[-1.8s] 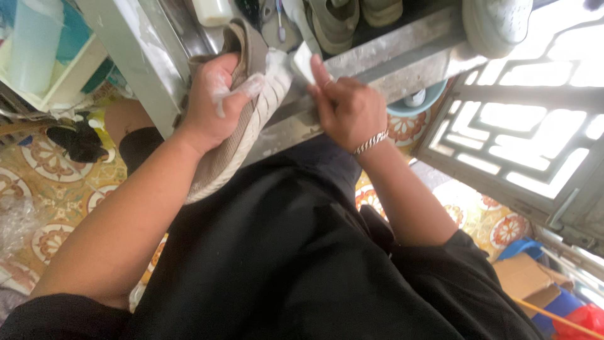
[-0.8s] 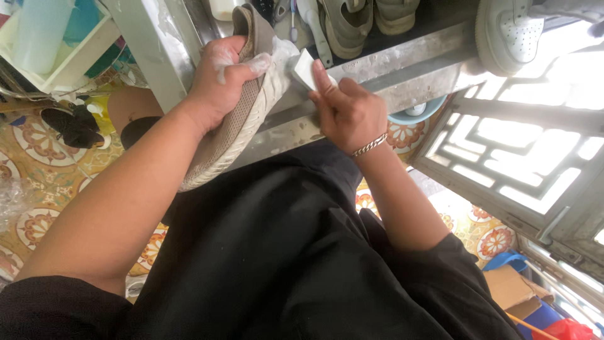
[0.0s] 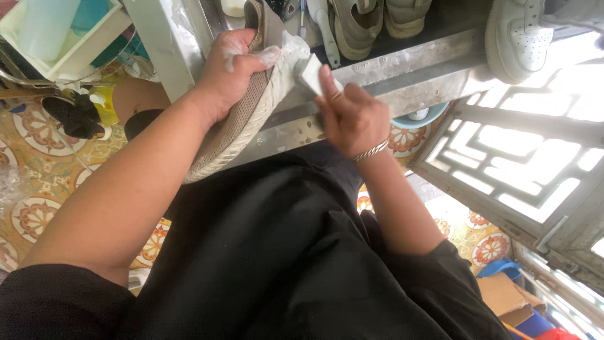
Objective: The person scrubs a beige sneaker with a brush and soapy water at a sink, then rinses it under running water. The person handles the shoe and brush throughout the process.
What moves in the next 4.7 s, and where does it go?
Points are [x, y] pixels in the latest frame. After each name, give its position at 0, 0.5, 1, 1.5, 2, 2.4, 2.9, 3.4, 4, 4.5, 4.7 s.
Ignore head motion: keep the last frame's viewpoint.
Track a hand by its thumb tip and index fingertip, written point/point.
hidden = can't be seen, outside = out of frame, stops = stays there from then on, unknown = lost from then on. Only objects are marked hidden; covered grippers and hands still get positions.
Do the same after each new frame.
beige knit sneaker: [247, 96] [248, 98] [248, 101] [248, 102] [250, 104] [247, 99] [261, 82] [266, 84] [267, 75] [272, 71] [280, 69]
narrow white rectangular brush: [316, 79] [316, 79] [296, 98] [287, 109] [304, 69] [289, 105] [292, 107] [306, 86] [301, 95] [301, 97] [288, 121]
left hand: [273, 53]/[282, 52] [275, 52]/[279, 52] [279, 55]/[283, 56] [281, 56]/[274, 60] [278, 51]/[271, 63] [285, 51]/[285, 49] [295, 33]/[297, 17] [299, 36]/[301, 17] [290, 24]/[293, 12] [292, 15]/[284, 8] [299, 14]/[285, 12]
right hand: [309, 109]/[309, 77] [308, 112]/[306, 83] [299, 110]/[292, 78] [304, 108]/[295, 75] [307, 92]/[298, 61] [303, 107]/[297, 78] [304, 116]/[298, 86] [301, 114]/[296, 85] [299, 121]/[293, 90] [300, 124]/[293, 95] [301, 127]/[294, 99]

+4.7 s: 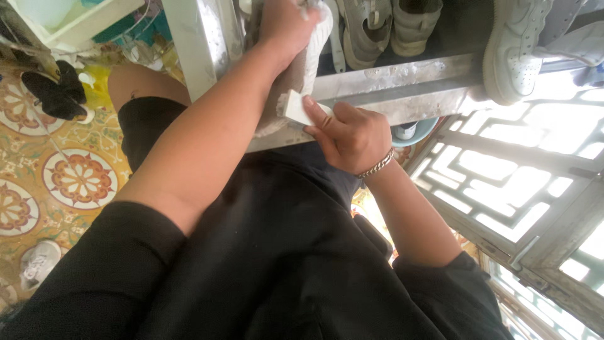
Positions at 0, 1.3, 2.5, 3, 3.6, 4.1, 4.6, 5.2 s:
beige knit sneaker: [293, 64] [297, 59] [311, 68] [313, 71] [309, 69] [306, 69] [347, 50] [270, 66]
narrow white rectangular brush: [304, 110] [330, 88] [364, 66] [344, 84] [341, 84] [371, 59] [434, 61] [386, 68]
left hand: [319, 14]/[305, 11] [322, 14]/[312, 12] [358, 35]/[356, 37] [357, 29]/[350, 48] [351, 29]/[346, 49] [351, 31]/[348, 49] [375, 48]/[387, 15] [202, 134]/[221, 109]
right hand: [316, 117]/[314, 88] [318, 113]/[321, 84] [348, 93]/[353, 74] [362, 91]/[368, 63] [358, 89]/[363, 62] [366, 83]/[374, 54] [429, 75]/[436, 58] [388, 82]/[376, 73]

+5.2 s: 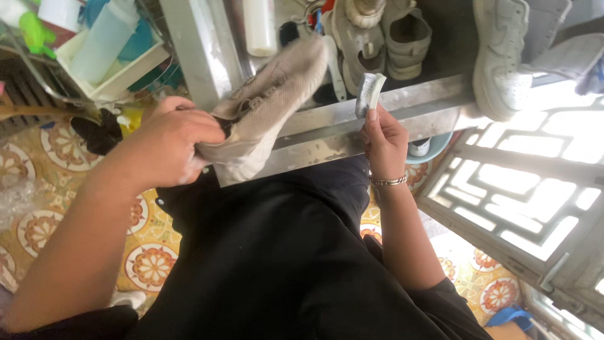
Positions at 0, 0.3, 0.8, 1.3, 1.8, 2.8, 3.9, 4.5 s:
beige knit sneaker: [264, 106] [244, 140] [222, 138] [223, 132] [204, 114] [218, 114] [279, 113] [286, 110]
narrow white rectangular brush: [371, 98] [352, 87] [355, 75] [289, 69] stops
white oval-headed scrub brush: [334, 64] [334, 64] [334, 64] [330, 58] [319, 48] [303, 74] [343, 95] [319, 109]
left hand: [208, 167]/[223, 145] [167, 156]/[181, 151] [230, 144]/[200, 133] [217, 136]/[196, 135] [182, 122]/[189, 123] [177, 112]/[205, 105] [302, 153]/[311, 144] [302, 149]/[298, 154]
right hand: [372, 111]/[362, 104] [334, 105]/[336, 102] [349, 99]/[352, 77] [328, 80]/[329, 80] [328, 60]/[335, 51] [302, 89]/[307, 80] [330, 119]/[338, 101] [318, 128]/[325, 110]

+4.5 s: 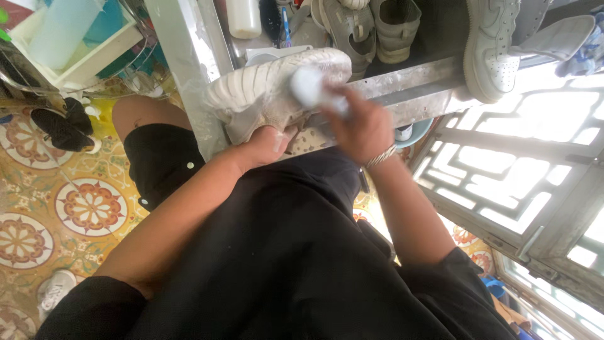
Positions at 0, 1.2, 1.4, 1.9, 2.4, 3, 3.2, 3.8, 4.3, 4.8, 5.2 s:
beige knit sneaker: [274, 94] [272, 91] [270, 91] [272, 88] [269, 90] [284, 85] [289, 85] [291, 82] [289, 81] [289, 82] [293, 77]
white oval-headed scrub brush: [314, 92] [283, 114] [336, 71] [287, 110] [320, 69] [326, 75] [317, 89] [306, 101] [321, 85] [323, 97] [345, 76]
left hand: [291, 135]/[288, 140] [295, 138]/[292, 141] [294, 137]/[295, 140] [289, 138]/[291, 141] [291, 137]/[292, 138] [225, 82]/[301, 78] [216, 79]/[299, 72] [223, 75]/[302, 66] [213, 76]/[297, 66] [211, 77]/[297, 69] [203, 73]/[294, 57]
right hand: [314, 112]/[321, 92] [309, 116]/[316, 95] [317, 103]/[327, 82] [302, 117]/[309, 90] [313, 104]/[317, 82] [316, 111]/[324, 89] [315, 115]/[323, 92] [313, 114]/[325, 92] [322, 115]/[331, 92] [322, 115]/[331, 97] [327, 110]/[337, 89]

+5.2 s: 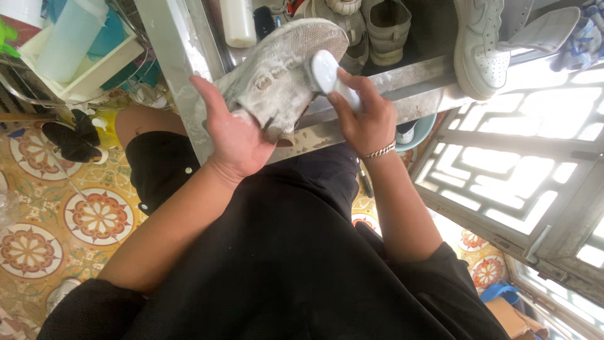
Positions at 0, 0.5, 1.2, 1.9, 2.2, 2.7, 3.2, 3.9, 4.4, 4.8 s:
beige knit sneaker: [278, 80] [271, 75] [268, 85] [269, 80] [255, 98] [257, 108] [260, 111] stops
white oval-headed scrub brush: [331, 78] [288, 124] [309, 93] [322, 78] [337, 72] [302, 95] [307, 82] [293, 79] [289, 87] [310, 92]
left hand: [190, 79]/[280, 62] [181, 77]/[273, 54] [178, 81]/[272, 62] [163, 80]/[269, 59] [188, 101]/[262, 80] [218, 111]/[275, 93] [229, 114]/[280, 99] [233, 118]/[277, 103] stops
right hand: [315, 112]/[324, 91] [301, 130]/[307, 108] [299, 125]/[303, 103] [310, 111]/[319, 91] [321, 101]/[330, 86] [310, 105]/[323, 88] [316, 96]/[325, 80] [299, 94]/[310, 78] [305, 95]/[315, 78] [314, 107]/[323, 87]

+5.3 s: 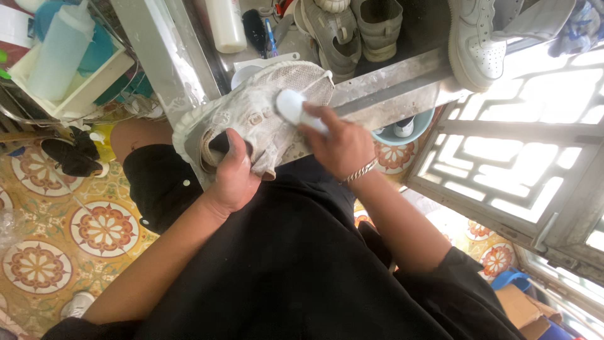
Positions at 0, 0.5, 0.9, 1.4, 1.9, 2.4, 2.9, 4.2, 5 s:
beige knit sneaker: [251, 121] [251, 121] [253, 122] [266, 105] [282, 103] [282, 100] [278, 97] [270, 93] [268, 100]
white oval-headed scrub brush: [298, 111] [335, 90] [299, 123] [369, 75] [304, 117] [336, 86] [345, 83] [285, 104] [291, 112]
left hand: [229, 130]/[273, 116] [228, 131]/[272, 113] [248, 130]/[278, 117] [266, 141]/[271, 125] [292, 136]/[285, 89] [287, 125]/[282, 86] [274, 98]/[279, 86] [233, 73]/[276, 74] [229, 76]/[274, 75]
right hand: [317, 114]/[326, 98] [326, 115]/[335, 97] [317, 129]/[324, 107] [369, 101]/[374, 83] [314, 124]/[323, 104] [336, 102]/[348, 86] [325, 112]/[334, 99] [291, 122]/[301, 100] [292, 130]/[298, 107]

